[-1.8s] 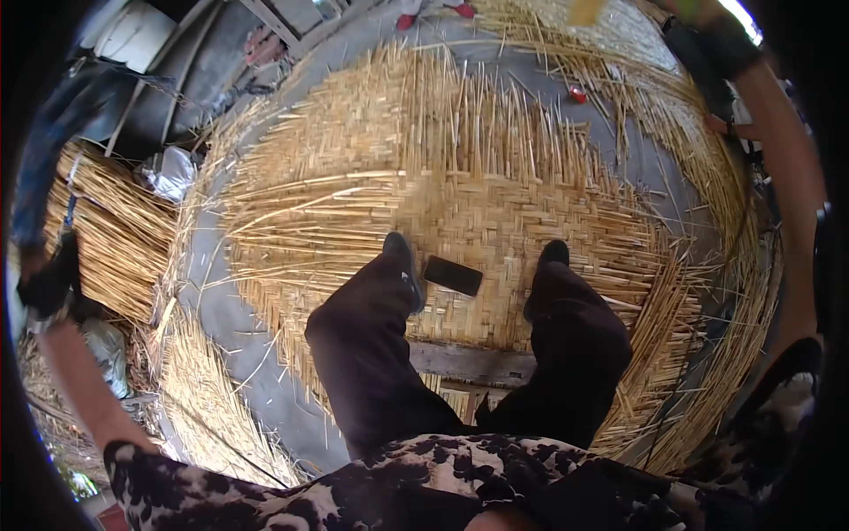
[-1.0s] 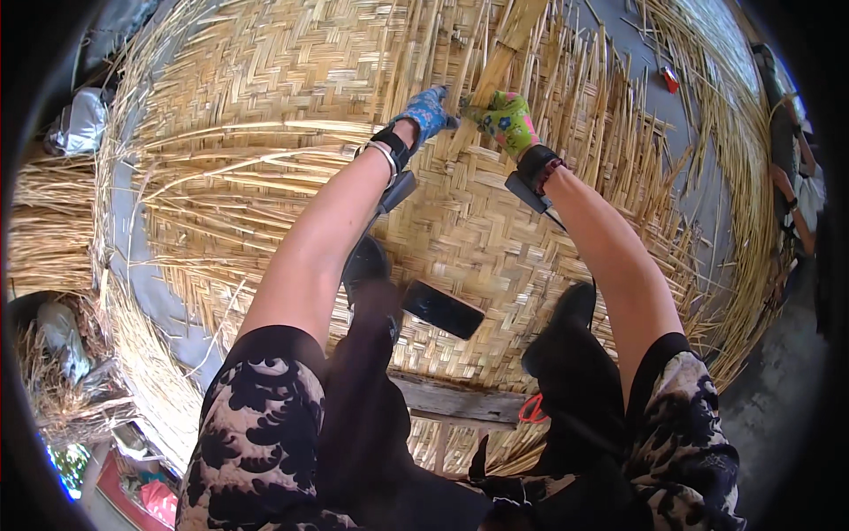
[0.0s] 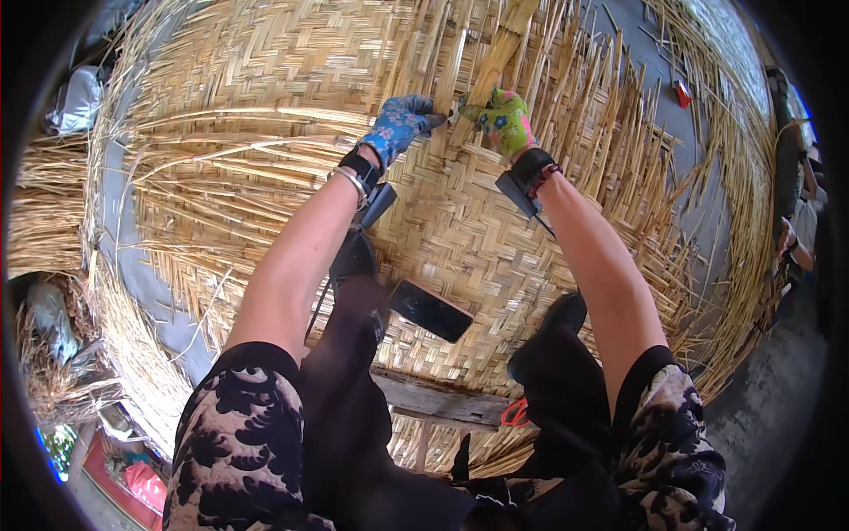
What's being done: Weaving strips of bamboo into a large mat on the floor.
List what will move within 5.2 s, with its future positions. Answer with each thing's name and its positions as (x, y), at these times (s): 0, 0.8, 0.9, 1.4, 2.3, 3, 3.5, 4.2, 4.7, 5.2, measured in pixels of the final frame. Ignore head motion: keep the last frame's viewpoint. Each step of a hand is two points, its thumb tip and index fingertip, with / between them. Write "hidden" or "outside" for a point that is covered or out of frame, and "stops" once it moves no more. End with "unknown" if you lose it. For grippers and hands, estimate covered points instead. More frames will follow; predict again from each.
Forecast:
wide flattened bamboo strip: (501, 53) (427, 51) (426, 52) (426, 49) (463, 52) (470, 59) (480, 63) hidden hidden hidden
left hand: (441, 118)/(435, 111) (426, 119)/(422, 112) (424, 119)/(420, 112) (439, 80)/(438, 69) (464, 95)/(453, 76) (439, 112)/(432, 93) (461, 102)/(444, 75) unknown
right hand: (468, 103)/(469, 95) (436, 104)/(442, 93) (434, 108)/(439, 101) (436, 114)/(437, 109) (448, 136)/(454, 124) (450, 129)/(451, 124) (498, 153)/(493, 156) (617, 470)/(627, 447) outside/(721, 526) outside

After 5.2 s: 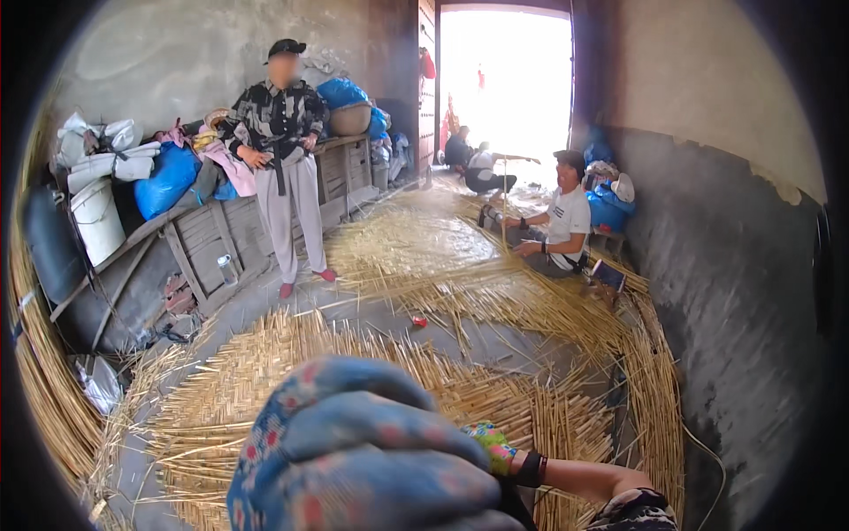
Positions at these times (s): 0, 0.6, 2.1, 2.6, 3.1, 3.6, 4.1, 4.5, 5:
left hand: (468, 514)/(474, 462) outside (333, 460)/(320, 449) (325, 458)/(318, 451) (335, 455)/(324, 436) (334, 455)/(326, 442) (343, 456)/(331, 440) (335, 454)/(326, 452) (332, 457)/(324, 455)
right hand: (470, 441)/(462, 430) (469, 451)/(467, 444) (521, 413)/(481, 389) (577, 364)/(563, 355) (464, 464)/(454, 447) (461, 464)/(456, 453) (455, 443)/(451, 429) (443, 461)/(443, 453) (444, 463)/(443, 454)

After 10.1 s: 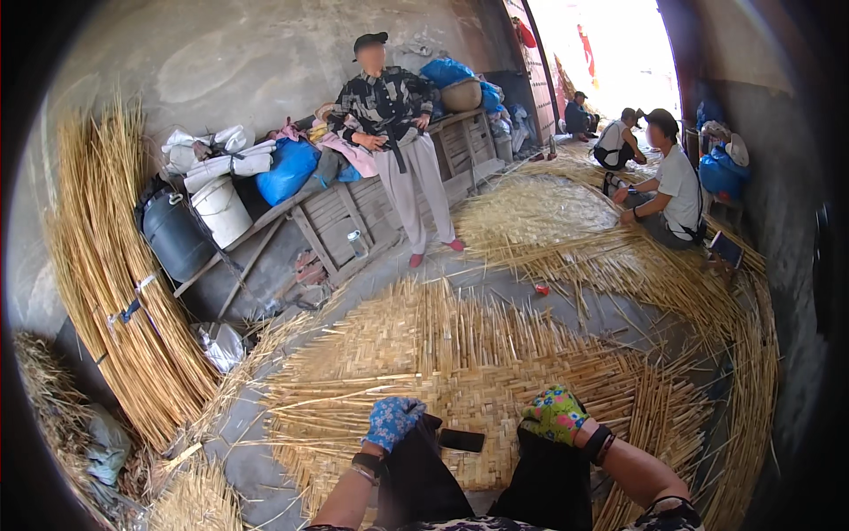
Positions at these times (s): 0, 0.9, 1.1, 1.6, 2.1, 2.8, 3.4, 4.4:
bundle of loose bamboo strips: (655, 427) (655, 427) (655, 427) (655, 427) (668, 452) (656, 453) (627, 404) (627, 404)
left hand: (421, 409)/(416, 407) (411, 401)/(408, 398) (486, 420)/(482, 422) (518, 451)/(503, 457) (519, 450)/(502, 457) (522, 443)/(507, 454) (521, 444)/(504, 452) (529, 453)/(514, 459)
right hand: (527, 425)/(536, 418) (557, 455)/(558, 443) outside (603, 530)/(616, 527) outside (595, 492)/(599, 487) (630, 524)/(630, 523) (606, 507)/(605, 508)

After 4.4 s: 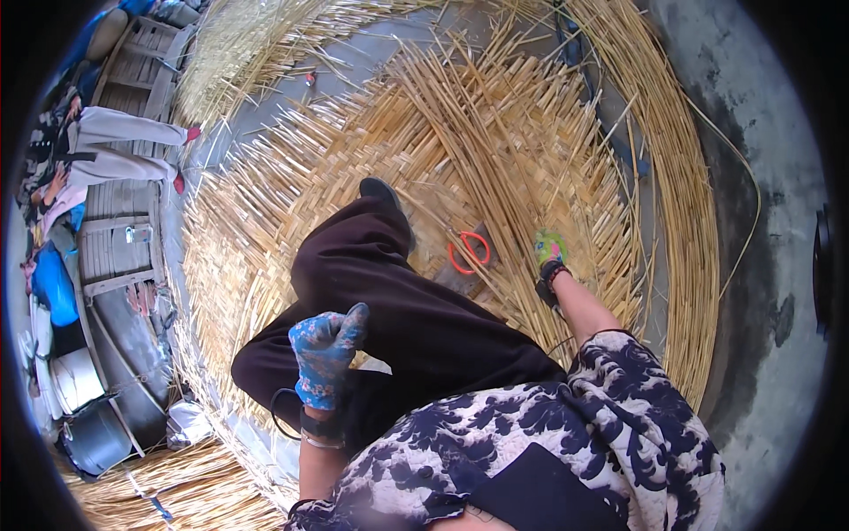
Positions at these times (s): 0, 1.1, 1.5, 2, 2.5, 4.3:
long bamboo strip: hidden (165, 395) (190, 356) (223, 314) (141, 332) (150, 332)
left hand: (362, 313)/(356, 331) (131, 443)/(125, 435) unknown
right hand: (536, 233)/(536, 233) (426, 221)/(408, 201) (300, 324)/(265, 315) (254, 285)/(250, 280) (207, 275)/(207, 279) (206, 270)/(207, 271)

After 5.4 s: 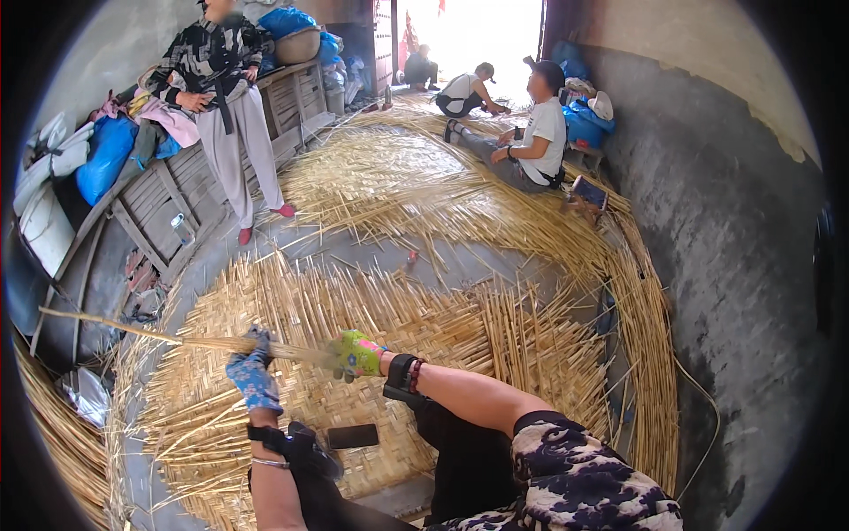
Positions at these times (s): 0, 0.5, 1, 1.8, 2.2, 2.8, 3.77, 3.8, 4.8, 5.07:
long bamboo strip: (219, 344) (228, 327) (300, 301) (267, 313) (268, 317) (272, 318) (291, 307) stops
left hand: (260, 334)/(254, 327) (170, 319)/(168, 319) (281, 324)/(274, 301) (284, 346)/(285, 348) (293, 345)/(297, 349) (301, 348)/(306, 352) (306, 364)/(303, 365) (305, 365)/(303, 366) (356, 349)/(353, 351) (347, 342)/(342, 348)
right hand: (324, 362)/(326, 365) (363, 352)/(358, 347) (340, 325)/(336, 320) (317, 304)/(305, 301) (335, 329)/(332, 336) (331, 328)/(328, 329) (351, 357)/(353, 358) (348, 357)/(349, 355) (367, 339)/(366, 338) (369, 321)/(363, 320)

